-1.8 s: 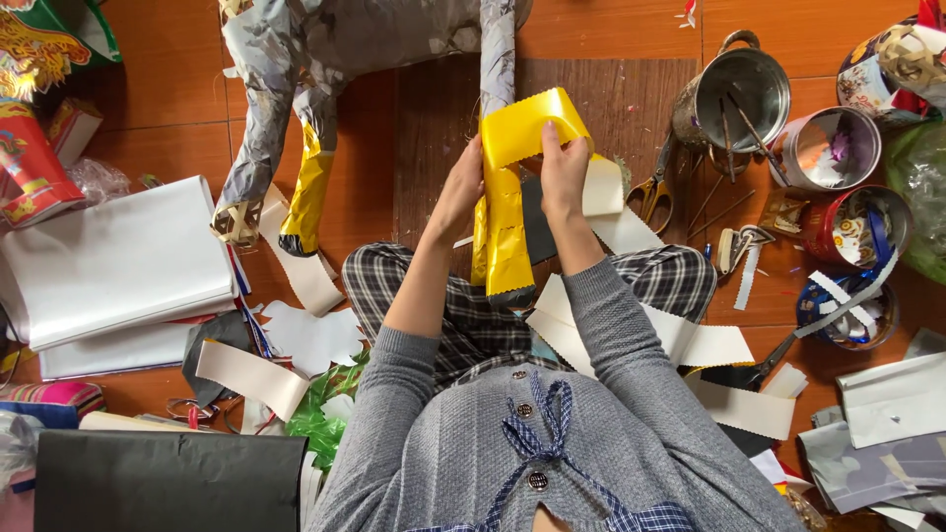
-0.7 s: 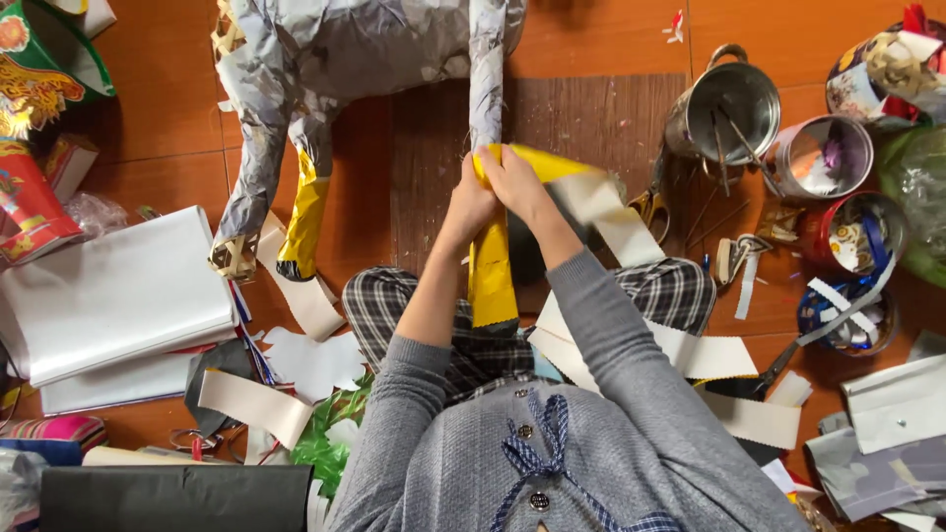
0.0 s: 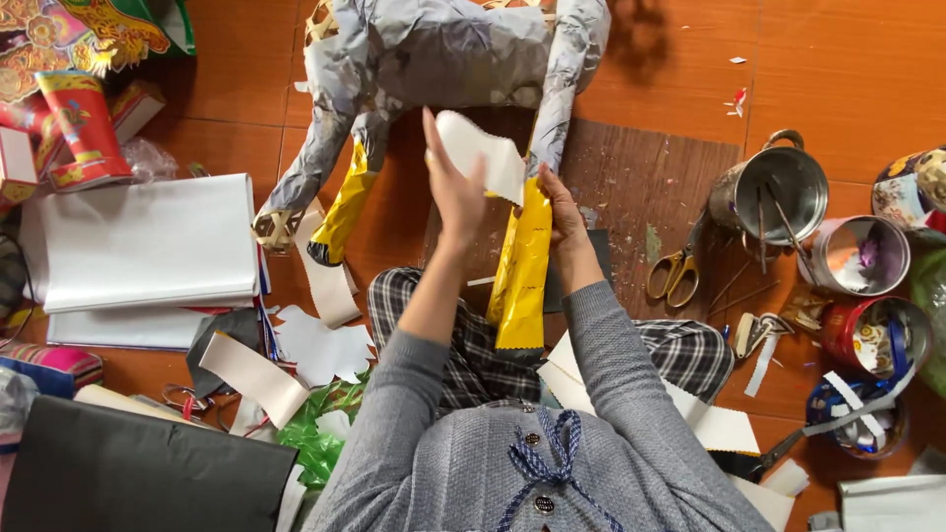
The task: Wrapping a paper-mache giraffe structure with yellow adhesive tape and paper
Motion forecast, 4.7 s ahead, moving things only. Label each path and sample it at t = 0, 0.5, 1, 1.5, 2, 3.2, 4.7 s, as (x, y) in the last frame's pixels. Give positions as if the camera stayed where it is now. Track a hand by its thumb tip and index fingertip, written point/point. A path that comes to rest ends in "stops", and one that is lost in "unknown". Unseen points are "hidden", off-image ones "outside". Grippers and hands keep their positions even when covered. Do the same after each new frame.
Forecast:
paper-mache giraffe structure: (436, 62) (454, 56) (466, 56) (465, 50) (462, 50) (455, 42) (459, 50)
yellow paper strip with white backing: (485, 157) (650, 149) (606, 151) (547, 159) (612, 106) (532, 44) (544, 99)
left hand: (486, 151)/(427, 107) (627, 196)/(618, 113) (561, 196)/(523, 156) (560, 186)/(510, 120) (611, 137)/(630, 85) (548, 40)/outside (559, 110)/(506, 67)
right hand: (536, 165)/(526, 178) (562, 165)/(575, 185) (560, 167)/(562, 161) (527, 149)/(529, 145) (563, 152)/(569, 147) (556, 103)/(546, 109) (542, 81)/(545, 86)

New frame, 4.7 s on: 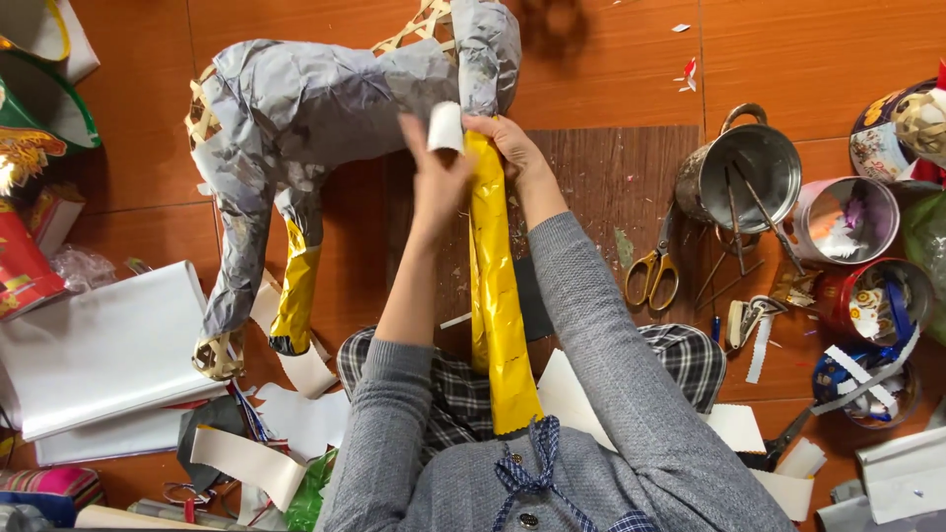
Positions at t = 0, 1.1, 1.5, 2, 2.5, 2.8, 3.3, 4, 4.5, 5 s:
paper-mache giraffe structure: (355, 109) (383, 118) (368, 119) (346, 111) (344, 111) (345, 111) (345, 111) (347, 116) (362, 106) (359, 104)
yellow paper strip with white backing: (461, 140) (492, 121) (481, 131) (469, 126) (468, 125) (470, 126) (471, 131) (484, 122) (489, 121) (483, 115)
thin wooden glue stick: (735, 219) (760, 207) (700, 242) (501, 147) (485, 152) (505, 125) (511, 183) (769, 218) stops
left hand: (477, 154)/(410, 118) (497, 117)/(487, 84) (467, 105)/(468, 75) (436, 95)/(448, 76) (436, 93)/(448, 79) (438, 105)/(446, 79) (436, 106)/(445, 78) (452, 90)/(458, 61) (507, 118)/(529, 78) (433, 118)/(432, 84)
right hand: (455, 121)/(461, 121) (748, 245)/(744, 238) (695, 268)/(702, 249) (533, 188)/(524, 167) (534, 190)/(517, 179) (550, 163)/(537, 149) (556, 223)/(544, 207) (543, 158)/(547, 151) (513, 111)/(508, 116) (524, 107)/(511, 114)

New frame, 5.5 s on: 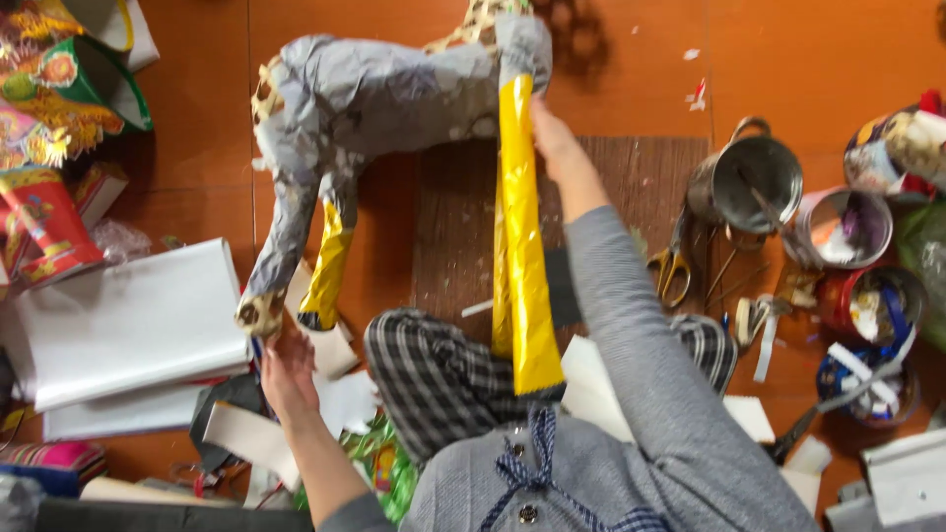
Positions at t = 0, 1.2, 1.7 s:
paper-mache giraffe structure: (406, 100) (456, 227) (456, 227)
small black paper square: (559, 287) (548, 292) (524, 337)
left hand: (268, 346)/(276, 331) (454, 336)/(437, 307) (518, 354)/(531, 352)
right hand: (522, 119)/(522, 119) (576, 302)/(605, 285) (552, 335)/(554, 326)

